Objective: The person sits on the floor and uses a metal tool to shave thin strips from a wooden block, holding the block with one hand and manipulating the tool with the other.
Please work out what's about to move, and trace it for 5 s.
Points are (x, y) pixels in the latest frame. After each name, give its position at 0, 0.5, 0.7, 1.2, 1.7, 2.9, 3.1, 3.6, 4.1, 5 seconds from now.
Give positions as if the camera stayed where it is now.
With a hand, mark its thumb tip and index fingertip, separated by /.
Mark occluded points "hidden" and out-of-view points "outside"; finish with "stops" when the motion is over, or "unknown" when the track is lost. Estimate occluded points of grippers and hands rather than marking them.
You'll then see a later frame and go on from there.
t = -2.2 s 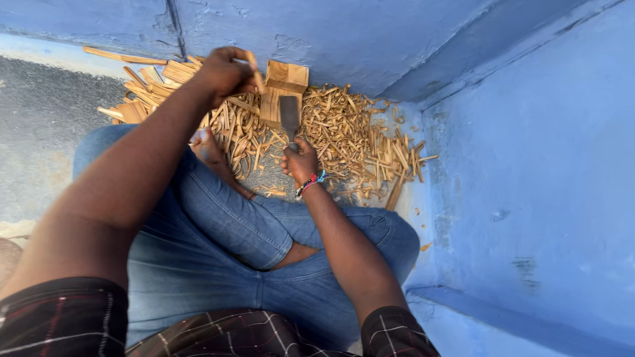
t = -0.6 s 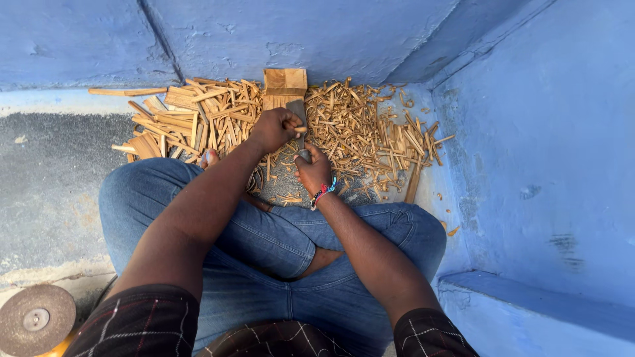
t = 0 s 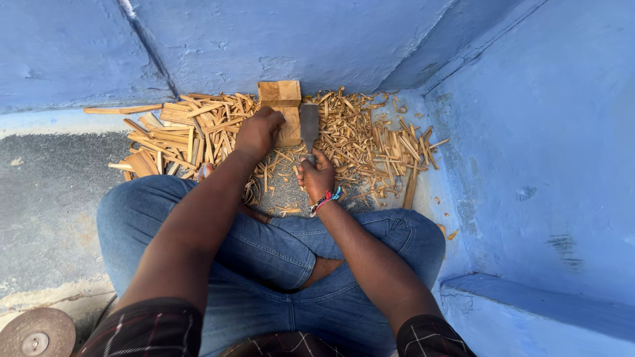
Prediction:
wide metal chisel with wooden handle: (310, 142) (305, 153) (307, 154) (305, 161) (290, 153) (287, 143) (288, 141) (293, 150) (315, 156) (302, 172)
left hand: (276, 126)/(282, 120) (273, 135)/(278, 122) (281, 139)/(279, 127) (293, 139)/(288, 117) (321, 170)/(314, 176) (317, 153)/(311, 158) (316, 152)/(310, 157) (300, 103)/(301, 112) (274, 136)/(278, 121) (294, 155)/(298, 145)
right hand: (301, 159)/(306, 149) (299, 164)/(300, 158) (302, 165)/(304, 158) (299, 181)/(313, 160) (294, 195)/(293, 193) (288, 175)/(287, 177) (290, 175)/(288, 175) (291, 156)/(296, 140) (309, 172)/(321, 155) (298, 191)/(310, 170)

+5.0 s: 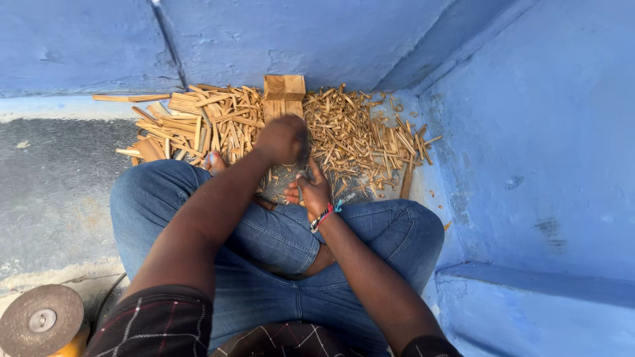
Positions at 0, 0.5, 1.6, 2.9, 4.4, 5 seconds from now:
wide metal chisel with wooden handle: (303, 161) (290, 149) (290, 131) (313, 140) (304, 152) (289, 144)
left hand: (295, 144)/(299, 135) (318, 166)/(321, 166) (319, 145)/(319, 147) (278, 133)/(284, 118) (290, 127)/(289, 117) (318, 156)/(320, 157)
right hand: (299, 179)/(311, 160) (293, 184)/(293, 184) (291, 163)/(291, 164) (308, 151)/(316, 141) (298, 166)/(309, 152) (291, 179)/(290, 179)

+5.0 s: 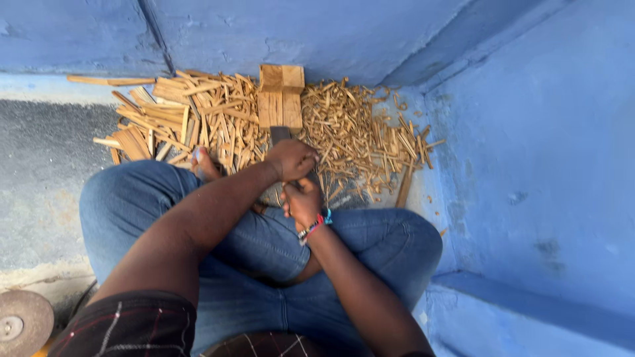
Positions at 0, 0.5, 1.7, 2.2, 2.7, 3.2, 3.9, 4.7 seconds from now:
wide metal chisel with wooden handle: (284, 145) (283, 129) (287, 139) (285, 140) (297, 136) (297, 130) (294, 138) (297, 141)
thin wooden strip: (279, 107) hidden (296, 93) (294, 98) (305, 131) hidden hidden hidden
left hand: (314, 159)/(316, 159) (311, 126)/(312, 125) (288, 80)/(284, 86) (292, 81)/(286, 89) (302, 107)/(298, 112) (377, 111)/(368, 94) (168, 98)/(159, 84) (154, 116)/(143, 98)
right hand: (284, 182)/(284, 182) (281, 153)/(281, 152) (284, 160)/(290, 143) (281, 159)/(288, 144) (289, 154)/(295, 145) (283, 146)/(294, 139) (281, 161)/(292, 149) (283, 162)/(293, 151)

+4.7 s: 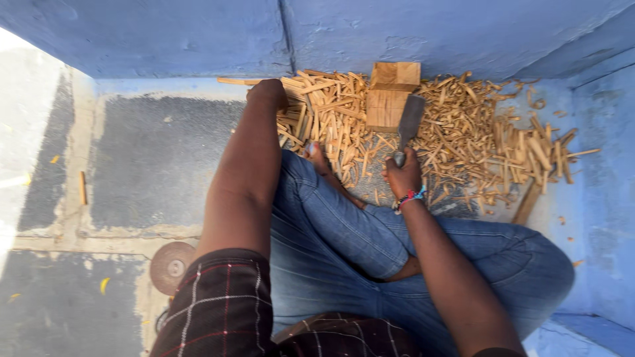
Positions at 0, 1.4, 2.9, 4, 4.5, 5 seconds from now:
wide metal chisel with wooden handle: (405, 137) (397, 138) (395, 135) (405, 135) (401, 132) (418, 132)
thin wooden stick: hidden (304, 91) (367, 107) (324, 105) hidden hidden
left hand: (282, 110)/(275, 95) (305, 90)/(304, 93) (371, 93)/(368, 91) (315, 103)/(321, 84) (344, 99)/(346, 100) (340, 96)/(343, 91)
right hand: (387, 157)/(399, 147) (377, 157)/(389, 148) (374, 154)/(385, 149) (382, 152)/(393, 146) (379, 154)/(393, 144) (398, 156)/(411, 144)

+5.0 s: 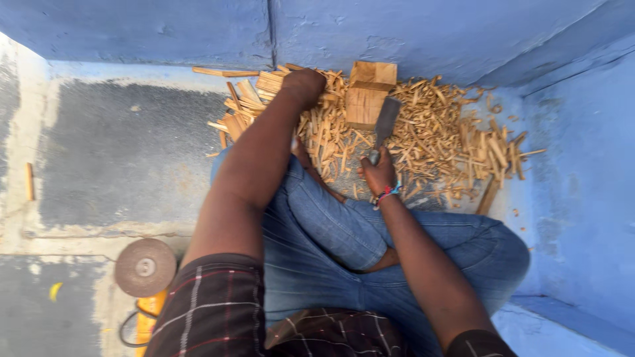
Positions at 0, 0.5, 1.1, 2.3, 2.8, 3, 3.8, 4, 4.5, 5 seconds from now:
wide metal chisel with wooden handle: (381, 137) (375, 138) (359, 141) (358, 139) (370, 127) (383, 121) (414, 74) (416, 75) (423, 64) (418, 62)
short wooden strip: hidden (318, 87) (340, 86) (347, 97) (355, 107) (363, 102) (372, 98) stops
left hand: (312, 96)/(315, 91) (321, 89)/(323, 69) (344, 88)/(347, 82) (352, 112)/(342, 87) (345, 118)/(354, 116) (360, 108)/(360, 97) (371, 105)/(376, 92) (373, 102)/(375, 92) (371, 101)/(369, 98) (371, 101)/(371, 98)
right hand: (362, 157)/(374, 147) (353, 157)/(362, 154) (338, 158)/(349, 157) (338, 153)/(348, 153) (356, 150)/(368, 127) (374, 133)/(383, 116) (421, 52)/(427, 60) (422, 52)/(427, 60) (434, 33)/(438, 44) (426, 26)/(429, 40)

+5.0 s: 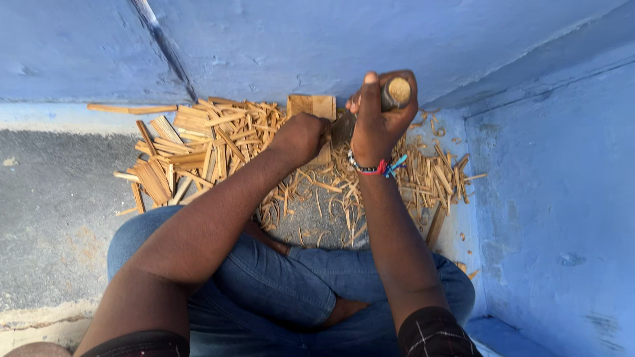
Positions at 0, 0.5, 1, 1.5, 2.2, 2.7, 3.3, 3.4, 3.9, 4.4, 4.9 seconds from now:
wide metal chisel with wooden handle: (365, 114) (357, 110) (357, 107) (358, 105) (357, 111) (355, 112) (353, 113) (352, 111) (338, 118) (363, 170) (377, 185)
left hand: (324, 137)/(324, 132) (322, 137)/(321, 136) (322, 133)/(326, 131) (316, 130)/(323, 129) (323, 138)/(323, 133) (322, 134)/(326, 128) (324, 135)/(331, 129) (325, 137)/(331, 128) (323, 132)/(325, 126) (318, 122)/(318, 117) (317, 157)/(319, 149)
right hand: (370, 75)/(375, 90) (360, 70)/(364, 84) (362, 63)/(365, 77) (362, 63)/(363, 79) (365, 67)/(366, 79) (363, 67)/(365, 84) (361, 65)/(364, 79) (359, 63)/(363, 78) (342, 84)/(345, 98) (374, 177)/(366, 180) (357, 204)/(366, 198)

